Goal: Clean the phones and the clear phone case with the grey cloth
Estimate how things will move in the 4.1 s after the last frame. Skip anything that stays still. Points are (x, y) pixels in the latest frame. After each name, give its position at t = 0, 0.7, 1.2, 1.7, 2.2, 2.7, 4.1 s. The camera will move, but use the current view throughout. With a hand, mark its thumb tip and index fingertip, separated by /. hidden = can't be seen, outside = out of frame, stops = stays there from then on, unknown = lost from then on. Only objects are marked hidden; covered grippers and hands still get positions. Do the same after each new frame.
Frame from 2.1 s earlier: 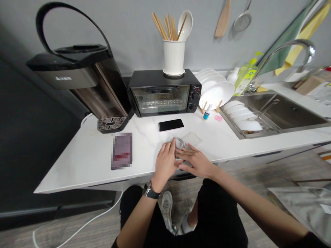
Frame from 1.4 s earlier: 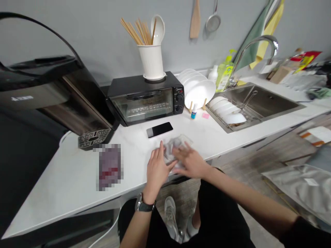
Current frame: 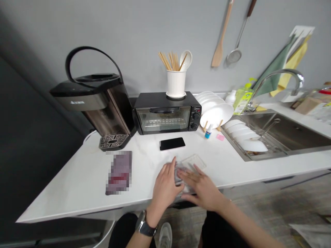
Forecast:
grey cloth: (182, 176) (189, 164) (178, 175) (177, 173) (196, 168) (188, 174) (184, 178)
clear phone case: (191, 166) (185, 166) (189, 167) (190, 168) (184, 170) (180, 174) (180, 178)
left hand: (181, 180)/(177, 156) (177, 167)/(176, 161) (180, 181)/(179, 163) (177, 182)/(178, 161) (182, 183)/(184, 159) (180, 185)/(182, 160) (180, 190)/(182, 165)
right hand: (185, 194)/(180, 170) (198, 175)/(186, 167) (184, 188)/(180, 172) (180, 190)/(177, 175) (191, 186)/(186, 173) (190, 194)/(183, 180) (189, 202)/(182, 182)

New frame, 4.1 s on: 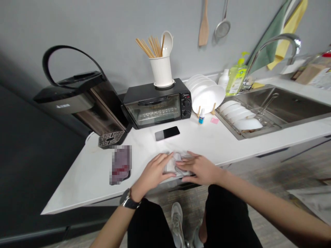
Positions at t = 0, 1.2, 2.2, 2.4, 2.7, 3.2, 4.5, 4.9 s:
grey cloth: (178, 163) (186, 154) (188, 145) (183, 150) (206, 144) (205, 143) (180, 152) (178, 153)
clear phone case: (176, 163) (176, 157) (189, 140) (188, 138) (183, 140) (177, 130) stops
lilac phone with black screen: (167, 133) (167, 133) (167, 133) (167, 133) (167, 133) (169, 130) (177, 155) (175, 153)
left hand: (176, 173)/(176, 151) (176, 171)/(177, 149) (182, 159)/(183, 148) (180, 154)/(181, 143) (170, 149)/(175, 139) (174, 135)/(173, 126) (170, 144)/(181, 144) (168, 145)/(178, 142)
right hand: (183, 182)/(177, 166) (183, 176)/(175, 166) (180, 169)/(179, 149) (189, 163)/(180, 154) (212, 150)/(200, 142) (212, 151)/(199, 141) (177, 175)/(172, 151) (172, 174)/(171, 148)

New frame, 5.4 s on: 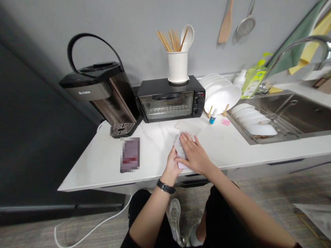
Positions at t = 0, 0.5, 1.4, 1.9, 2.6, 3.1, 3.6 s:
grey cloth: (180, 145) (174, 142) (177, 139) (181, 137) (186, 135) (182, 133) (175, 134)
lilac phone with black screen: (182, 153) (181, 143) (182, 149) (181, 145) (181, 150) (179, 149) (181, 143)
right hand: (175, 165)/(180, 140) (170, 170)/(174, 143) (172, 170)/(176, 143) (171, 187)/(175, 152) (171, 159)/(182, 137) (170, 161)/(180, 139) (166, 169)/(176, 143)

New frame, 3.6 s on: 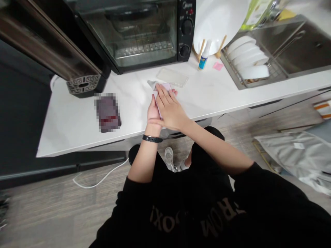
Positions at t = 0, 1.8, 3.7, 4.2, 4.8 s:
grey cloth: (154, 85) (153, 102) (156, 98) (167, 89) (157, 102)
lilac phone with black screen: (163, 98) (166, 101) hidden (168, 100) (172, 97)
left hand: (153, 102)/(162, 92) (159, 97)/(169, 91) unknown
right hand: (148, 126)/(158, 98) (156, 137)/(154, 108) (156, 125)/(146, 106) (163, 117)/(162, 90) (161, 122)/(159, 97)

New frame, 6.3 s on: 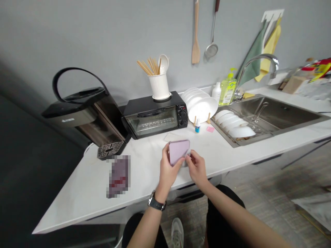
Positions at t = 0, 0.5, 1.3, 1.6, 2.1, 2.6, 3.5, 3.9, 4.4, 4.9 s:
grey cloth: (187, 158) (188, 149) (184, 145) (190, 144) (187, 144) (185, 145) (186, 137) (185, 140) (192, 143) (178, 157)
lilac phone with black screen: (179, 152) (176, 163) (184, 165) (189, 156) (185, 151) (186, 154) (185, 152) (184, 150) (181, 150) (189, 149)
left hand: (181, 158)/(174, 148) (178, 165)/(177, 163) (185, 165)/(186, 163) (188, 164)/(188, 160) (184, 159)/(183, 157) (183, 160)/(182, 157) (186, 157)/(185, 155) (185, 157)/(185, 154) (185, 153)/(182, 154) (183, 157)/(184, 165)
right hand: (185, 156)/(184, 160) (183, 150)/(189, 157) (186, 144)/(185, 150) (193, 139)/(190, 148) (193, 141)/(188, 144) (192, 138)/(184, 143) (193, 133)/(190, 142) (192, 135)/(190, 145) (197, 136)/(195, 145) (183, 149)/(181, 152)

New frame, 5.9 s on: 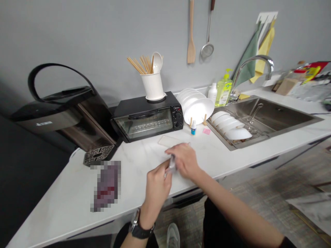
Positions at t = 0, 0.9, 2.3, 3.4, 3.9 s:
grey cloth: (172, 163) (182, 147) (180, 147) (172, 152) (174, 145)
lilac phone with black screen: (170, 167) (177, 146) (175, 170) (164, 150) (170, 163)
left hand: (171, 169)/(175, 169) (178, 152)/(177, 146) (179, 161)/(180, 173) (158, 140)/(174, 141) (161, 146)/(173, 143)
right hand: (176, 162)/(163, 159) (181, 146)/(175, 150) (175, 150)/(179, 155) (168, 165)/(165, 157) (161, 158)/(160, 142)

